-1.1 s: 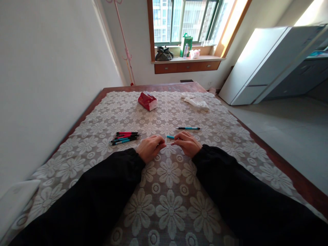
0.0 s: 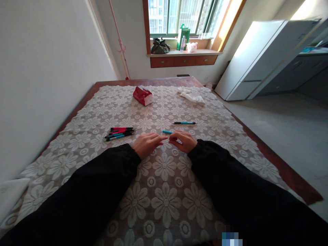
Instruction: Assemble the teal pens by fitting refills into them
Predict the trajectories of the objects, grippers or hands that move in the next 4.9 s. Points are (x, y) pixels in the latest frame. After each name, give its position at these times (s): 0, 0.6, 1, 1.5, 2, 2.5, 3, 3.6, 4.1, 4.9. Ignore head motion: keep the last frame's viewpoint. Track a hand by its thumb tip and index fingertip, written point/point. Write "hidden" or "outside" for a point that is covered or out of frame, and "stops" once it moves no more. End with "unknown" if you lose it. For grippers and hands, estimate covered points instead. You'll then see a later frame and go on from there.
teal pen: (168, 133) (168, 133) (173, 135) (175, 135) (172, 137) (168, 139) (169, 137) (171, 138) stops
thin pen refill: (172, 139) (171, 139) (170, 137) (169, 134) (167, 137) (164, 140) hidden hidden hidden hidden
left hand: (163, 144)/(166, 139) (160, 144)/(171, 140) (160, 142)/(168, 137) (157, 140)/(166, 135) (157, 142)/(168, 137) (164, 142)/(163, 137) (172, 140)/(165, 135) (169, 140)/(165, 137) stops
right hand: (169, 142)/(170, 142) (167, 149)/(166, 136) (171, 137)/(169, 134) (172, 136)/(169, 134) (168, 139)/(167, 136) (167, 141)/(165, 139) (167, 140)/(165, 136) (169, 139)/(166, 138) (167, 140)/(167, 138) (168, 139)/(169, 135)

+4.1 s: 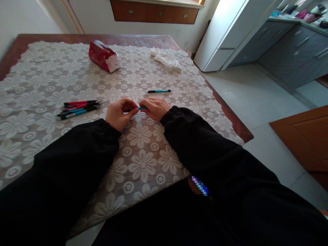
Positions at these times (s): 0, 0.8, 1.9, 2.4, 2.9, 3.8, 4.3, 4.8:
teal pen: (143, 108) (145, 107) (142, 109) (145, 105) (158, 94) stops
black pen grip section: (130, 109) (132, 109) (138, 109) (137, 106) (151, 94) stops
teal pen: (74, 114) (74, 114) (74, 114) (74, 114) (74, 114) (79, 114) (104, 111) (144, 106)
left hand: (140, 111)/(137, 108) (141, 109)/(137, 106) (137, 108)/(136, 111) (134, 107)/(135, 110) (130, 104)/(131, 102) (85, 114)/(84, 111) (105, 112)/(110, 107) (145, 108)/(140, 104)
right hand: (140, 109)/(141, 109) (140, 108)/(143, 106) (143, 108)/(148, 110) (150, 105)/(151, 107) (166, 95)/(163, 90) (163, 94)/(162, 86) (155, 99)/(153, 99) (146, 109)/(145, 109)

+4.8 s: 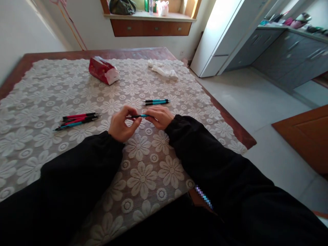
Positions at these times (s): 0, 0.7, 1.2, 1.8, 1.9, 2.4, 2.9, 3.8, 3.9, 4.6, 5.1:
teal pen: (142, 116) (143, 119) (143, 121) (144, 119) (144, 119) (143, 120) (143, 117) (156, 110) (155, 110) (153, 110) (151, 110)
left hand: (143, 118)/(138, 115) (141, 121)/(140, 120) (139, 121)/(136, 127) (140, 120)/(140, 117) (138, 118)/(139, 121) (142, 121)/(140, 121) (141, 120)/(141, 115) (132, 116)/(135, 117) (134, 117)/(136, 118) (131, 115)/(134, 115) (136, 118)/(136, 117)
right hand: (145, 118)/(144, 118) (146, 121)/(151, 121) (146, 123)/(150, 123) (148, 120)/(152, 121) (147, 120)/(152, 121) (148, 120)/(151, 122) (147, 120)/(144, 118) (158, 111)/(154, 110) (157, 111)/(154, 109) (151, 113)/(151, 115) (155, 114)/(154, 115)

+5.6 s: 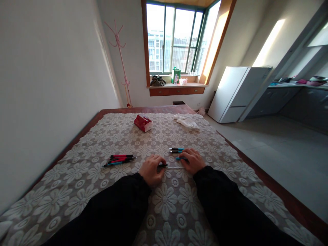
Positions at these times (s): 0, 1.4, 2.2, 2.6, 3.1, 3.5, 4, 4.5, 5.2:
left hand: (162, 169)/(166, 165) (161, 166)/(166, 164) (165, 167)/(166, 167) (166, 168)/(167, 168) (164, 168)/(166, 168) (161, 169)/(166, 166) (157, 167)/(166, 160) (160, 163)/(164, 160) (160, 163)/(166, 161)
right hand: (182, 159)/(179, 157) (175, 167)/(175, 167) (176, 165)/(176, 166) (172, 168)/(173, 168) (176, 167)/(177, 169) (174, 169)/(168, 163) (174, 166)/(169, 163) (176, 164)/(172, 163) (175, 165)/(174, 165)

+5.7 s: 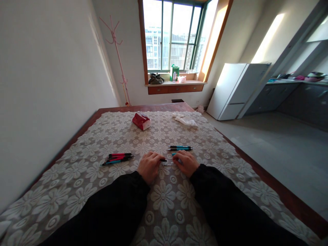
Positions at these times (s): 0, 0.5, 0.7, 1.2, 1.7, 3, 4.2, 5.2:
thin pen refill: (171, 164) (171, 164) (171, 164) (171, 164) (171, 165) (173, 165) (169, 156) (171, 158)
left hand: (160, 161)/(165, 160) (158, 161)/(164, 160) (158, 161)/(164, 158) (159, 161)/(164, 160) (160, 161)/(164, 160) (167, 165)/(168, 165) (160, 157)/(161, 158) (164, 161)/(164, 159)
right hand: (174, 160)/(173, 161) (175, 162)/(172, 163) (173, 163)/(171, 164) (172, 164)/(170, 163) (172, 162)/(170, 161) (176, 156)/(173, 157) (177, 155)/(176, 155) (176, 158)/(178, 154)

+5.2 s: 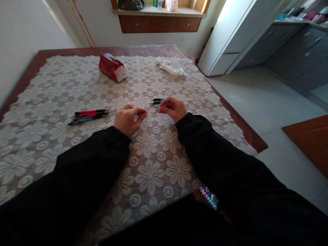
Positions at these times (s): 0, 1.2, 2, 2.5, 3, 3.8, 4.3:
teal pen: (158, 107) (158, 107) (158, 107) (158, 107) (159, 107) (173, 107) (174, 105)
right hand: (158, 109)/(161, 105) (156, 109)/(157, 109) (155, 112)/(157, 111) (157, 113)/(155, 103) (168, 106)/(163, 107) (172, 111)/(167, 108) (166, 106)/(166, 107)

